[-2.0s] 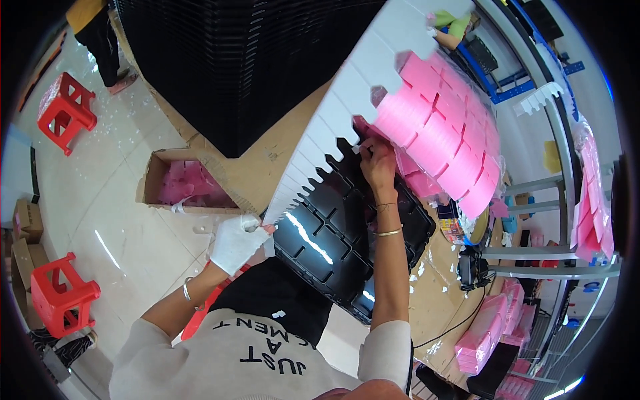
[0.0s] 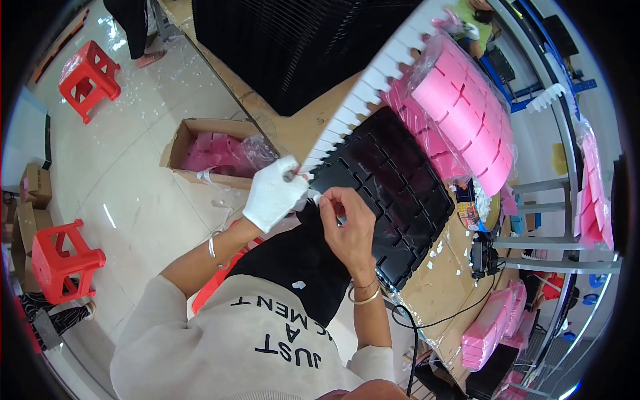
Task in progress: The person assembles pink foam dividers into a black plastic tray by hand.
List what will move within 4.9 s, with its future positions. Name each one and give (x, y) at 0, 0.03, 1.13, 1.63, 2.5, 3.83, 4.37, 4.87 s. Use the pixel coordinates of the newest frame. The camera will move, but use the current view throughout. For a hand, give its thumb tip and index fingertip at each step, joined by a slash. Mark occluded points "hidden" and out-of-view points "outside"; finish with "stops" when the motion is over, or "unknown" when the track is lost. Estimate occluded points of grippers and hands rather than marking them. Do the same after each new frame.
long white notched adhesive strip: (362, 90) (356, 86) (338, 110) (357, 123) (288, 104) (357, 147) (387, 146) (270, 37)
small white adhesive backing scraps: (315, 197) (319, 195) hidden (333, 242) (400, 279) (382, 289) (373, 275) (440, 214)
left hand: (308, 178)/(302, 180) (304, 175)/(297, 179) (304, 193)/(297, 188) (316, 228)/(313, 222) (295, 242)/(296, 235) (364, 255)/(363, 250) (376, 258)/(374, 258) (234, 141)/(237, 141)
right hand: (329, 198)/(333, 197) (331, 198)/(334, 197) (329, 192)/(332, 189) (337, 240)/(338, 237) (408, 278)/(410, 277) (387, 287)/(389, 285) (382, 271)/(385, 270) (447, 213)/(447, 213)

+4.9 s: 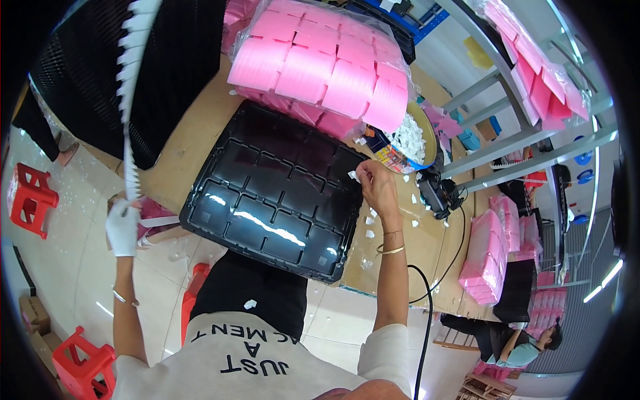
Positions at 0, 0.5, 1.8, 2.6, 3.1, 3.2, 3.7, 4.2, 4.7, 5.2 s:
long white notched adhesive strip: (128, 98) (99, 98) (141, 64) (141, 33) stops
yellow sticky note: hidden hidden (301, 24) (301, 24) (301, 29) (309, 32) (299, 45) outside outside hidden
left hand: (133, 208)/(136, 207) (134, 202)/(126, 200) (187, 204)/(181, 197) (267, 43)/(275, 29) (278, 31)/(282, 30) (287, 37)/(289, 35) (309, 85)/(316, 78) (257, 201)/(259, 196) (216, 206)/(218, 203) (231, 113)/(228, 90)
right hand: (361, 171)/(361, 170) (359, 162)/(360, 161) (411, 132)/(412, 127) (409, 136)/(414, 131) (414, 124)/(414, 115) (393, 108)/(392, 93) (330, 51)/(326, 49) outside outside (375, 106)/(384, 83)

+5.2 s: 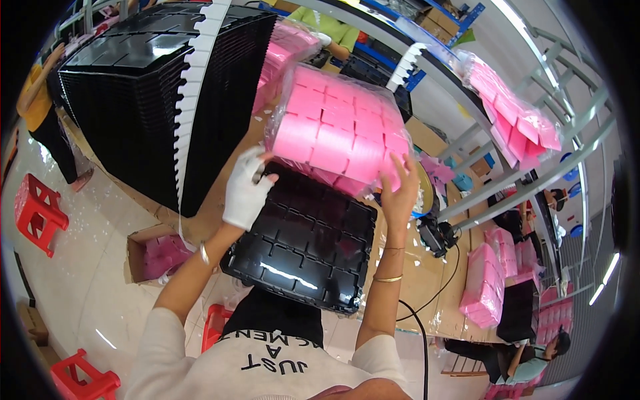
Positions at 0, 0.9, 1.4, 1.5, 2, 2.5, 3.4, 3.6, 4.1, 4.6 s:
pink slotted foam sheet: (340, 122) (343, 105) (343, 110) (348, 105) (339, 183) (318, 224) (313, 238) (311, 238) (307, 238) (305, 238)
left hand: (269, 177)/(267, 158) (292, 102)/(291, 97) (294, 91)/(289, 89) (297, 82)/(294, 78) (267, 198)/(272, 191) (254, 247)/(255, 241) (251, 256)/(251, 252) (249, 260)/(247, 255) (293, 216)/(285, 191) (272, 205)/(263, 183)
right hand: (383, 172)/(390, 153) (386, 149)/(387, 136) (398, 133)/(396, 130) (407, 127)/(407, 124) (370, 240)/(373, 232) (349, 280)/(351, 274) (349, 289)/(350, 282) (344, 292)/(347, 284) (336, 227)/(353, 212) (365, 234)/(373, 222)

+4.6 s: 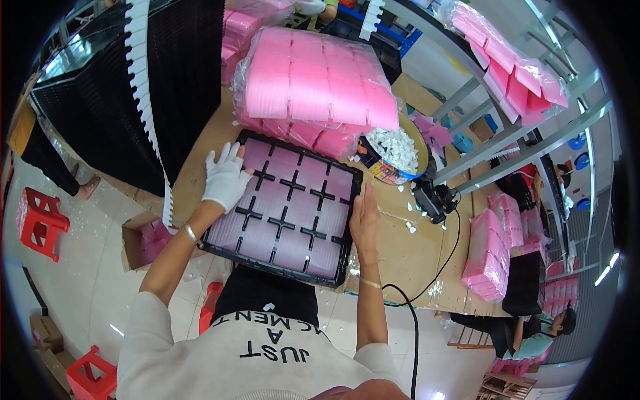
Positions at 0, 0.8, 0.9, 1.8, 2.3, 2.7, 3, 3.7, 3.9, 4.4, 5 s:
left hand: (251, 173)/(241, 151) (275, 166)/(267, 146) (272, 169)/(265, 150) (285, 176)/(278, 150) (264, 168)/(255, 145) (250, 202)/(243, 175) (268, 239)/(272, 210) (278, 259)/(281, 225) (268, 270)/(273, 238) (230, 254)/(221, 218) (221, 229)/(222, 197)
right hand: (353, 198)/(362, 184) (335, 183)/(343, 169) (336, 186)/(344, 173) (353, 183)/(361, 176) (332, 186)/(345, 171) (322, 232)/(336, 209) (316, 244)/(321, 220) (298, 252)/(302, 232) (293, 273)/(298, 254) (319, 272)/(329, 255) (334, 258)/(353, 233)

